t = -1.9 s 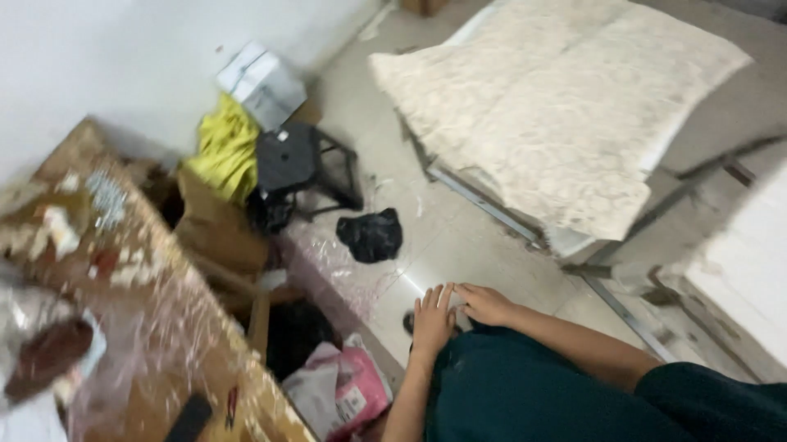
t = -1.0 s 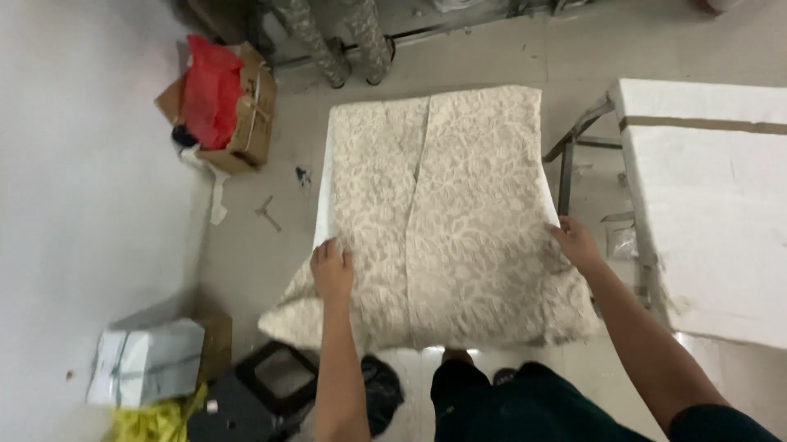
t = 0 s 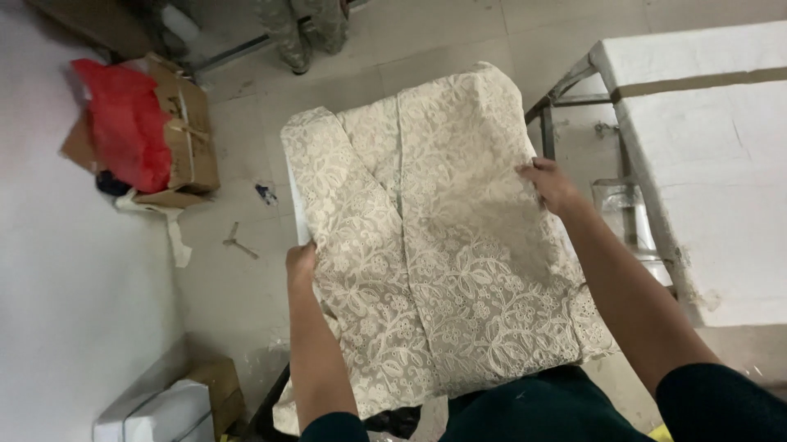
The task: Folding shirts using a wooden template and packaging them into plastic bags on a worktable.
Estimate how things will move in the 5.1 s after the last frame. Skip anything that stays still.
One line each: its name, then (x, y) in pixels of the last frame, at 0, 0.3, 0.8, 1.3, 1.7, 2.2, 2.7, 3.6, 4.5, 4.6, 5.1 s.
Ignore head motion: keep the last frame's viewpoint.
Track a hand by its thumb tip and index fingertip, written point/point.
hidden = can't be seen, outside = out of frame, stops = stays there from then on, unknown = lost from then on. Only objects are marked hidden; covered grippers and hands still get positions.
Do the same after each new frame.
cream lace shirt: (430, 246) (409, 261) outside outside outside outside outside outside outside outside outside
left hand: (312, 244)/(317, 256) (285, 353)/(285, 353) outside outside outside outside unknown
right hand: (521, 173)/(526, 169) (504, 239)/(501, 220) outside/(538, 429) outside outside unknown

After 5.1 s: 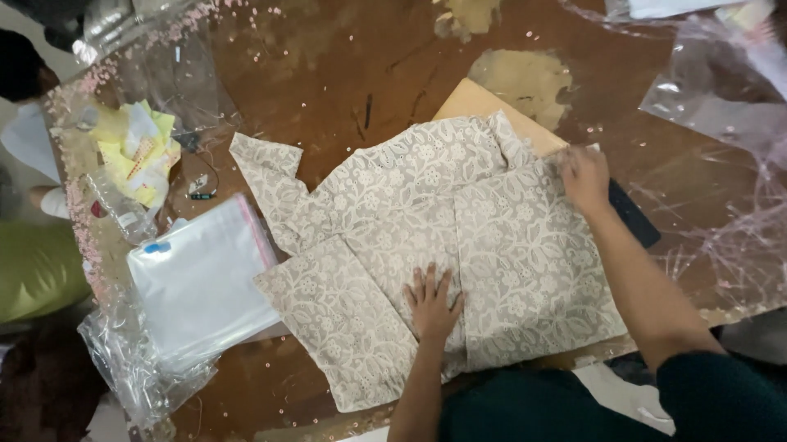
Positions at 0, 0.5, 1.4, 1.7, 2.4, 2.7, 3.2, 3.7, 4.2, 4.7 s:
cream lace shirt: (443, 264) (432, 235) outside outside outside outside outside outside (115, 419) (339, 431)
wooden template board: (492, 110) (478, 106) (497, 232) (428, 236) (391, 195) (390, 174) stops
left hand: (463, 295)/(448, 271) (462, 293)/(449, 267) (406, 319)/(407, 300) (395, 311)/(384, 296) (340, 340)/(320, 333) (328, 390)/(318, 385) (458, 354)/(458, 331) (396, 333)/(389, 319) (354, 370)/(331, 361) (441, 364)/(422, 328)
right hand: (565, 160)/(563, 152) (524, 139)/(537, 136) (551, 268)/(559, 268) (484, 248)/(490, 246) (415, 272)/(404, 247) (393, 316)/(384, 297) (410, 308)/(410, 285) (405, 274)/(407, 255) (274, 298)/(269, 270) (426, 253)/(443, 225)

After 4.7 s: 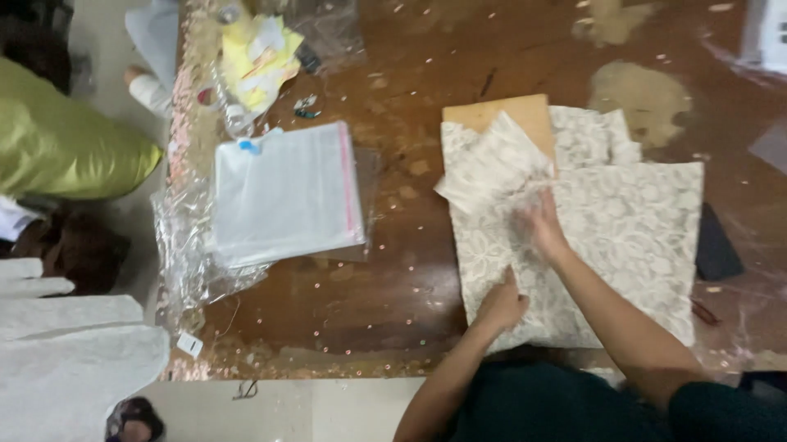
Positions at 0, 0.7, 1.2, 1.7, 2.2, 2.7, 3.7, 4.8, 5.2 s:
cream lace shirt: (559, 233) (719, 295) (729, 283) outside outside (723, 295) (713, 284) (725, 273) (667, 234)
left hand: (528, 303)/(509, 271) (495, 351)/(470, 317) (472, 348)/(482, 322) (519, 345)/(529, 316) (535, 347)/(547, 321) (548, 353)/(560, 326) (552, 364)/(554, 331) (538, 358)/(540, 332) (602, 310)/(594, 286)
right hand: (526, 208)/(544, 191) (526, 331)/(514, 321) (546, 335)/(536, 323) (552, 256)/(550, 228) (723, 205)/(715, 211) (766, 206)/(762, 222) (624, 293)/(632, 280) (515, 318)/(496, 294) (638, 243)/(647, 234)

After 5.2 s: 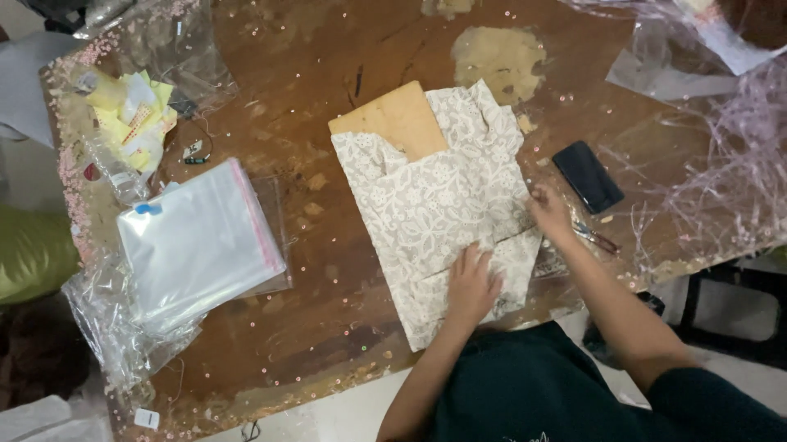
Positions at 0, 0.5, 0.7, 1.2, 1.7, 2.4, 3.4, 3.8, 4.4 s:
cream lace shirt: (443, 215) (432, 220) (423, 222) (419, 221) (414, 214) (412, 223) (402, 226) (394, 219) (405, 191)
left hand: (498, 271)/(488, 250) (502, 309)/(488, 310) (477, 328)/(469, 318) (444, 298)/(442, 285) (454, 188)/(454, 171) (463, 186)/(477, 157) (291, 280)/(294, 276) (286, 266)/(278, 264) (472, 179)/(491, 162)
right hand: (527, 195)/(535, 183) (477, 130)/(481, 111) (389, 239)/(384, 221) (446, 280)/(441, 261) (431, 286)/(435, 266) (432, 284)/(431, 266) (443, 257)/(443, 244) (388, 227)/(385, 203) (417, 223)/(419, 212)

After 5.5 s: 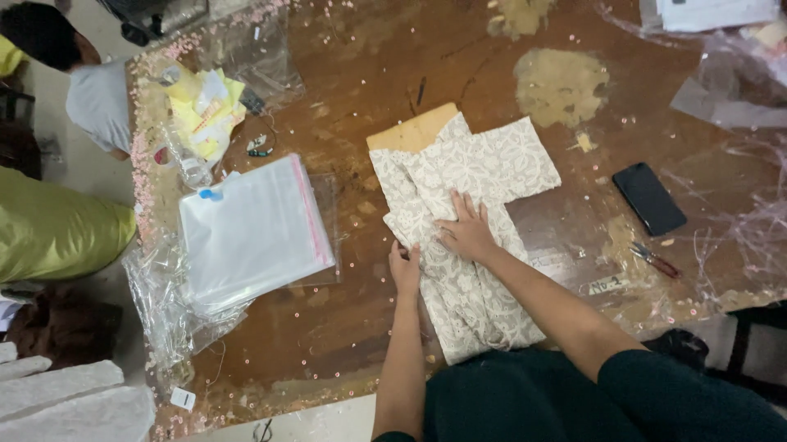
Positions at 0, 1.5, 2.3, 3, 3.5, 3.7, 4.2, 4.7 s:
cream lace shirt: (457, 227) (470, 235) (464, 235) (466, 241) (452, 226) (451, 225) (467, 273) (461, 267)
wooden template board: (413, 131) (413, 131) (413, 131) (413, 131) (413, 131) (410, 173) (432, 213) (432, 207)
left hand: (418, 246)/(397, 240) (503, 326)/(500, 298) (461, 317)/(450, 292) (429, 317)/(449, 290) (404, 267)/(401, 260) (404, 264)/(399, 262) (414, 291)/(402, 292) (415, 284)/(396, 271)
right hand: (441, 234)/(436, 223) (500, 220)/(504, 200) (504, 301)/(497, 274) (514, 257)/(490, 235) (498, 237)/(498, 234) (493, 223)/(495, 228) (514, 261)/(521, 260) (497, 257)/(508, 230)

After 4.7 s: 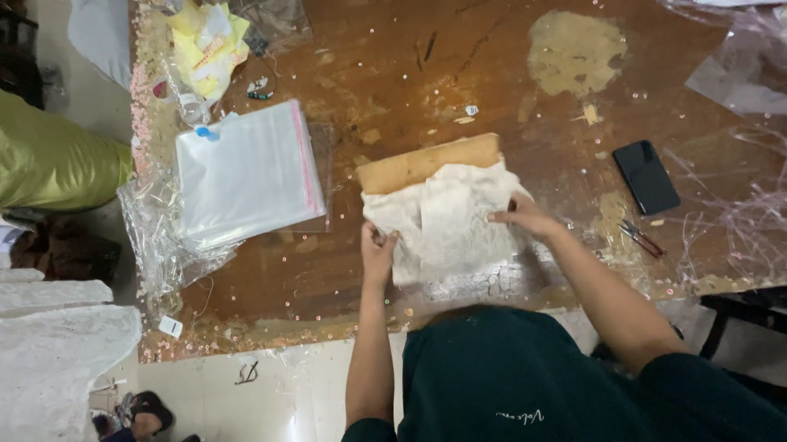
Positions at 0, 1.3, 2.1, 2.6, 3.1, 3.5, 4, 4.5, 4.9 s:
cream lace shirt: (449, 223) (458, 205) (454, 207) (458, 205) (462, 208) (455, 210) (456, 215) (462, 213) (462, 206)
wooden template board: (428, 163) (467, 282) (470, 281) (484, 276) stops
left hand: (401, 235)/(384, 221) (411, 247)/(402, 243) (415, 248)/(392, 245) (419, 240)/(404, 241) (412, 243)/(398, 235) (415, 241)/(400, 235) (416, 239)/(403, 234) (468, 176)/(471, 168) (504, 158)/(495, 158)
right hand: (484, 215)/(500, 192) (503, 218)/(510, 213) (542, 185)/(542, 195) (529, 169)/(537, 172) (541, 160)/(547, 156) (493, 175)/(492, 159) (430, 216)/(423, 195) (516, 187)/(521, 177) (494, 180)/(503, 180)

